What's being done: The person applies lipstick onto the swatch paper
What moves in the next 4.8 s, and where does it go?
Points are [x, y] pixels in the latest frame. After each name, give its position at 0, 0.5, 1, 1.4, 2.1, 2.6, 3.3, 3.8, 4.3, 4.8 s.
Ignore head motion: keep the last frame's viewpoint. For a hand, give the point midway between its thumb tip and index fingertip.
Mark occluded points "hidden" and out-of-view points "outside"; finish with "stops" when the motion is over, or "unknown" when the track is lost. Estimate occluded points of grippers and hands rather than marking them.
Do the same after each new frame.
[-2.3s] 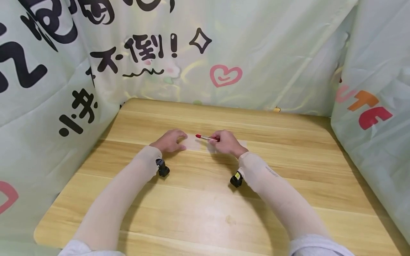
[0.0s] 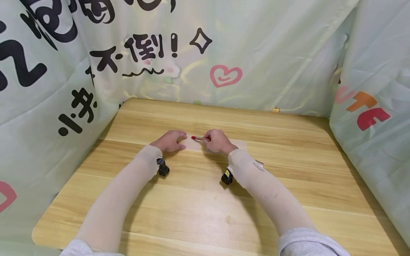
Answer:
red lipstick in a rose-gold tube: [202, 139] [202, 141] [202, 142] [202, 144] [201, 144] [202, 145] [202, 142] [206, 141] [212, 141] [218, 141]
right hand: [206, 142] [207, 144] [206, 146] [207, 147] [207, 147] [207, 148] [207, 146] [212, 144] [217, 144] [223, 143]

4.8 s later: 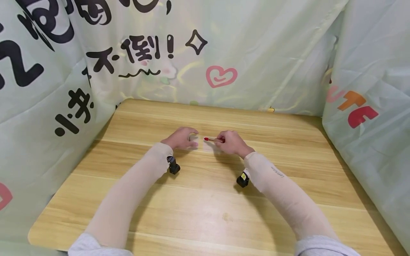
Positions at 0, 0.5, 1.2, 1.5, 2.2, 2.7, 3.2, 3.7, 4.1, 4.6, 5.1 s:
left hand: [202, 140] [207, 142] [209, 145] stops
right hand: [219, 143] [223, 143] [225, 142] [225, 142] [225, 142] [225, 143] [225, 145] [225, 146] [225, 147] stops

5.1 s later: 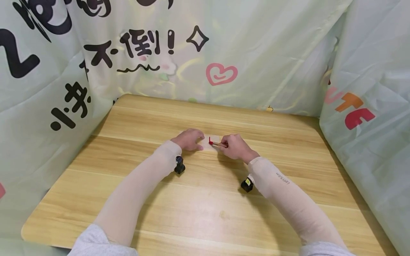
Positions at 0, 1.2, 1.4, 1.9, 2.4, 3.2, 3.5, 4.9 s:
red lipstick in a rose-gold tube: [218, 144] [220, 148] [220, 148] [221, 148] [224, 144] [236, 139] [241, 140] [242, 141]
right hand: [225, 148] [225, 151] [225, 152] [226, 151] [228, 147] [243, 141] [249, 142] [249, 142]

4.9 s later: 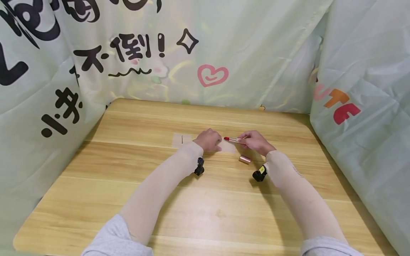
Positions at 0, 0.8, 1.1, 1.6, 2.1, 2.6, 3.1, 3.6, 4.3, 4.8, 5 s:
red lipstick in a rose-gold tube: [235, 140] [235, 140] [235, 141] [235, 142] [235, 144] [235, 146] [235, 147] stops
right hand: [242, 141] [241, 141] [241, 142] [242, 143] [242, 144] [242, 146] [243, 147] stops

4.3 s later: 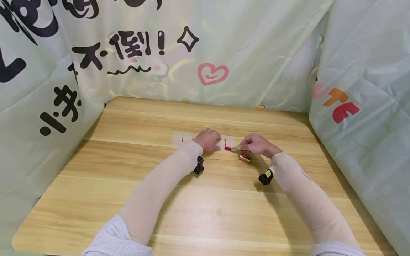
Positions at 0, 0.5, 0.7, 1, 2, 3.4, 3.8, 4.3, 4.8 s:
red lipstick in a rose-gold tube: [236, 149] [237, 148] [237, 147] [237, 147] [248, 136] [242, 130] stops
left hand: [225, 145] [225, 145] [225, 145] [224, 145] [234, 143] [246, 126] stops
right hand: [244, 148] [245, 147] [245, 147] [246, 147] [255, 139] [250, 133] stops

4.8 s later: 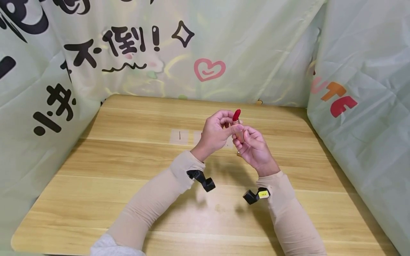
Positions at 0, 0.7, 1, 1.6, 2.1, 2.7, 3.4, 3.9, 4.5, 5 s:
red lipstick in a rose-gold tube: [237, 126] [236, 126] [236, 126] [240, 126] [237, 127] [239, 127] [237, 128] [237, 129] [240, 130] [252, 132]
left hand: [244, 121] [242, 120] [242, 119] [242, 117] [241, 118] [242, 115] [239, 114] [238, 117] [240, 117] [241, 121]
right hand: [244, 130] [244, 131] [245, 131] [246, 129] [244, 130] [245, 129] [245, 130] [245, 130] [248, 132] [258, 134]

